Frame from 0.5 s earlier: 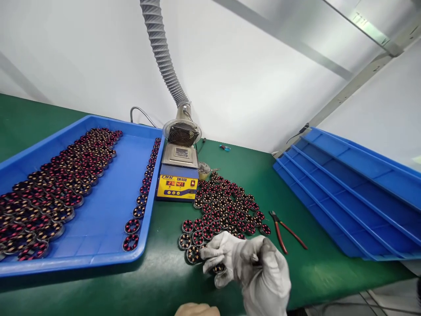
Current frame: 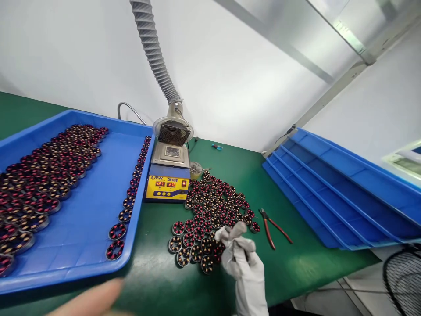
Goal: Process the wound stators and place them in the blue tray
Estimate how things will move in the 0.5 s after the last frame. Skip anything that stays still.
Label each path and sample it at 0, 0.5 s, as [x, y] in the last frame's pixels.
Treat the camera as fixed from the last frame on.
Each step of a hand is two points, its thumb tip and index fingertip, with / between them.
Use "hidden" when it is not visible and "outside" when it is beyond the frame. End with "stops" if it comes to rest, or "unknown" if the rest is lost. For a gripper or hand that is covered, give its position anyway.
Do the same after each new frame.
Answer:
loose white work glove: [233, 239] [231, 253]
right hand: [233, 242]/[230, 239] [243, 240]/[240, 240]

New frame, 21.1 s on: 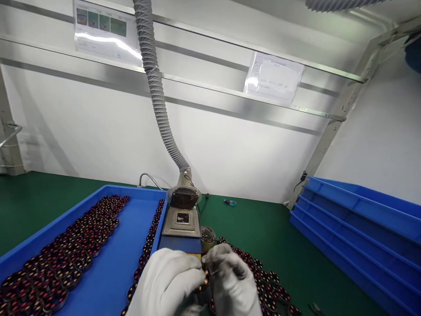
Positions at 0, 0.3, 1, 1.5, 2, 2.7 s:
black wound stator: [203, 283] [200, 276] [191, 268] [183, 275] [184, 271] [195, 267]
right hand: [229, 267]/[227, 264] [210, 274]/[204, 249] [199, 265]/[190, 255] [189, 267]/[182, 254] [191, 268]/[187, 251] [204, 263]/[193, 256]

